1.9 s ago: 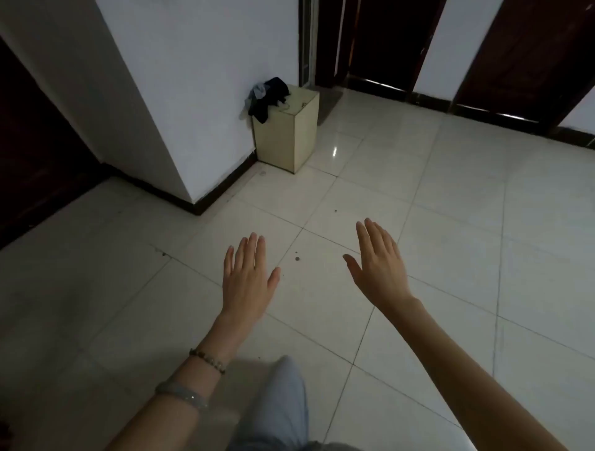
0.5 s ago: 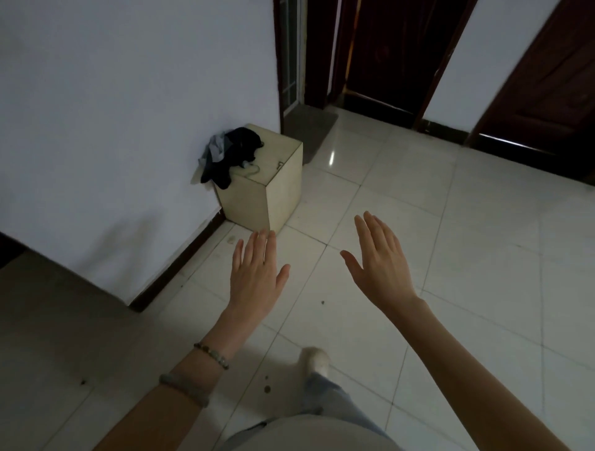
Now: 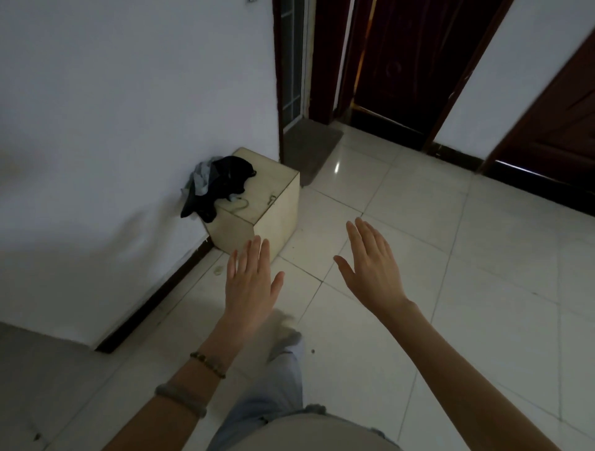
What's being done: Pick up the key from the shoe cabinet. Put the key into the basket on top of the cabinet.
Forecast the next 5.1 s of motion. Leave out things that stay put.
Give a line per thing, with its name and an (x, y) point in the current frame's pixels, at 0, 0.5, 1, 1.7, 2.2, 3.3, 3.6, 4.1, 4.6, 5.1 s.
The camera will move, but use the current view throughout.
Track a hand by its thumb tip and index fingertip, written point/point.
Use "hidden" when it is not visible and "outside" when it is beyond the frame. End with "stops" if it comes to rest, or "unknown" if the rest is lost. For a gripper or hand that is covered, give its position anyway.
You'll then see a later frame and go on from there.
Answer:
silver key with ring: (271, 200) (271, 200) (271, 200) (271, 200) (272, 199) (250, 115) (243, 124) (237, 175) (139, 259) outside
left hand: (279, 274)/(263, 245) (282, 169)/(269, 152) (274, 146)/(259, 145) (271, 190)/(256, 183) (275, 215)/(261, 206) (244, 149)/(218, 141) (241, 155)/(211, 151) (250, 208)/(226, 218) (152, 299)/(106, 337) outside
right hand: (338, 258)/(352, 225) (316, 153)/(323, 130) (297, 133)/(299, 117) (283, 170)/(279, 162) (273, 196)/(275, 195) (244, 106)/(244, 103) (234, 113)/(238, 111) (227, 160)/(229, 166) (118, 247)/(123, 253) outside

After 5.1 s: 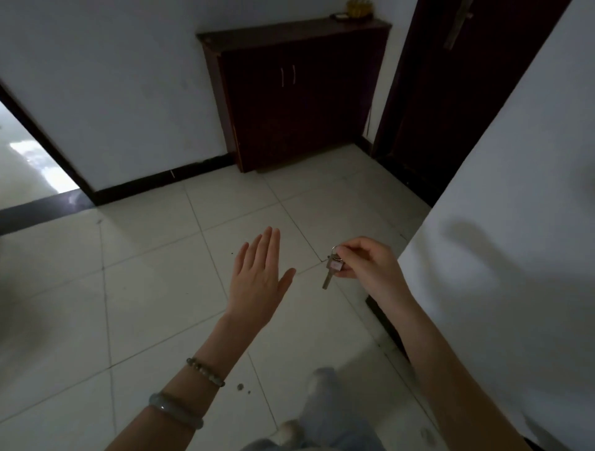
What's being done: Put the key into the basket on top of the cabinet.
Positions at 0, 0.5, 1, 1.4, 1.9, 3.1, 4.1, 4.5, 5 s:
silver key with ring: (333, 267) (331, 156) (331, 107) (323, 68) (336, 50) (373, 10) outside (358, 10) (359, 10)
left hand: (292, 269)/(272, 233) (303, 165)/(288, 145) (310, 116)/(299, 101) (307, 79)/(302, 64) (319, 61)/(316, 48) (361, 16)/(358, 6) (356, 7)/outside (353, 8)/outside (352, 8)/(345, 0)
right hand: (341, 251)/(337, 254) (335, 143)/(332, 145) (333, 96)/(331, 97) (326, 59)/(324, 59) (339, 43)/(338, 41) (375, 5)/(374, 3) outside (357, 5)/(357, 7) (359, 3)/(360, 7)

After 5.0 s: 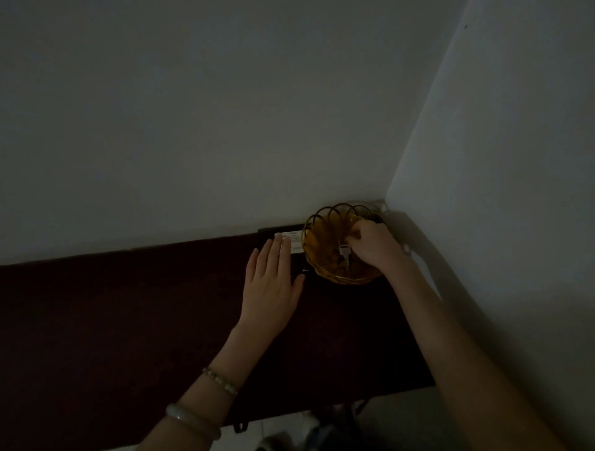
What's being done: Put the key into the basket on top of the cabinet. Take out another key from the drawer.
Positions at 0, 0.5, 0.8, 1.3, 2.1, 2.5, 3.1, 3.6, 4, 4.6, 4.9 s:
left hand: (299, 276)/(281, 242) (224, 296)/(191, 261) (103, 382)/(38, 361) outside unknown
right hand: (349, 236)/(356, 238) (249, 271)/(255, 228) (125, 354)/(116, 295) outside unknown

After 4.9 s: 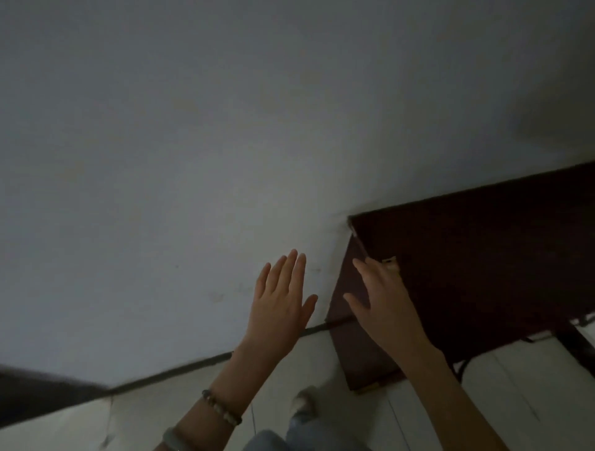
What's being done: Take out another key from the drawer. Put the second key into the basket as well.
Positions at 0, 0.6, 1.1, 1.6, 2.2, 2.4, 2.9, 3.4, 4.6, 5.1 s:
brass key: (391, 265) (391, 265) (391, 265) (393, 262) (482, 325) (572, 425) outside outside outside outside
left hand: (313, 297)/(298, 259) (368, 280)/(377, 247) (368, 285)/(378, 254) (365, 279)/(379, 251) (425, 310)/(446, 284) (503, 387)/(520, 354) outside outside outside outside
right hand: (345, 291)/(355, 257) (401, 271)/(410, 260) (388, 266)/(398, 261) (391, 261)/(395, 259) (491, 323)/(496, 321) (583, 424)/(591, 421) outside outside outside outside

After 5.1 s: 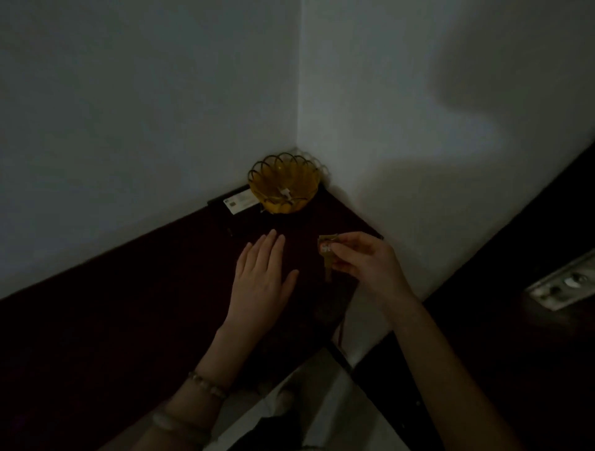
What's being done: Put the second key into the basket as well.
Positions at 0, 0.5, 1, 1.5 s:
brass key: (327, 253) (293, 170) (278, 184) (280, 187)
left hand: (292, 274)/(278, 238) (273, 207)/(259, 182) (267, 207)/(251, 185) (264, 213)/(249, 190)
right hand: (330, 245)/(329, 241) (294, 166)/(299, 162) (276, 184)/(279, 181) (283, 177)/(286, 173)

